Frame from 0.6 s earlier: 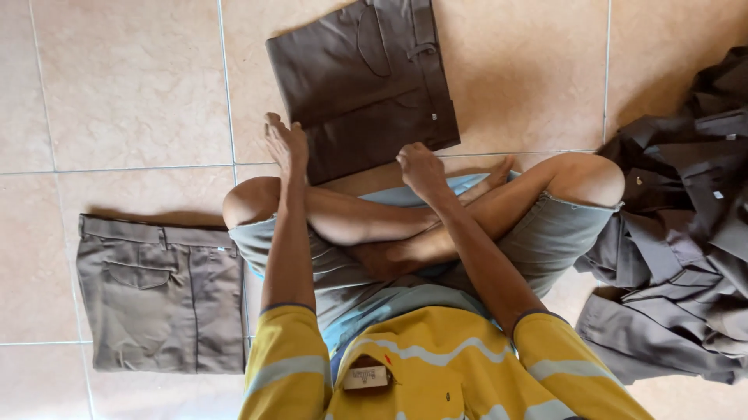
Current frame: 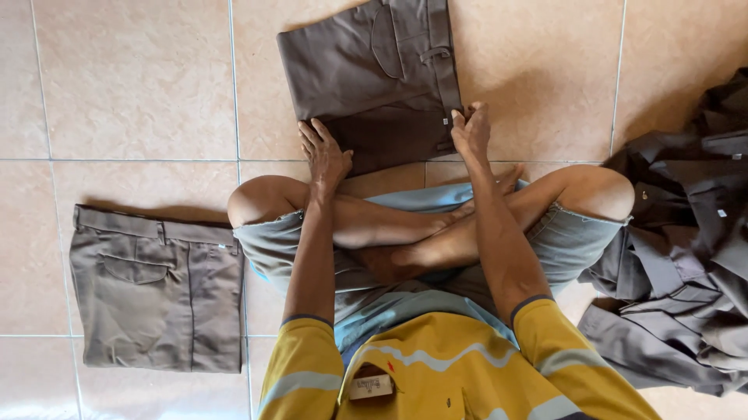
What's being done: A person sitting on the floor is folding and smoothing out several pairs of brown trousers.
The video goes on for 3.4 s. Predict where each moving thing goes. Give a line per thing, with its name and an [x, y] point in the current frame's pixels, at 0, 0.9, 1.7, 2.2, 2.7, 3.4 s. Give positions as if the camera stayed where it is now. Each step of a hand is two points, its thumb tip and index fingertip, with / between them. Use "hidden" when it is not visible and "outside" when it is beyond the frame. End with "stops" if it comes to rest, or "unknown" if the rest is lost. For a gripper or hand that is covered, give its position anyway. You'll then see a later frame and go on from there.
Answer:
left hand: [351, 154]/[313, 118] [341, 154]/[308, 114] [341, 157]/[310, 115] [344, 158]/[311, 115] [344, 139]/[310, 114] [318, 110]/[299, 109]
right hand: [458, 111]/[469, 109] [441, 122]/[465, 110] [408, 136]/[431, 104] [399, 135]/[424, 104] [424, 121]/[447, 99] [434, 106]/[456, 102]

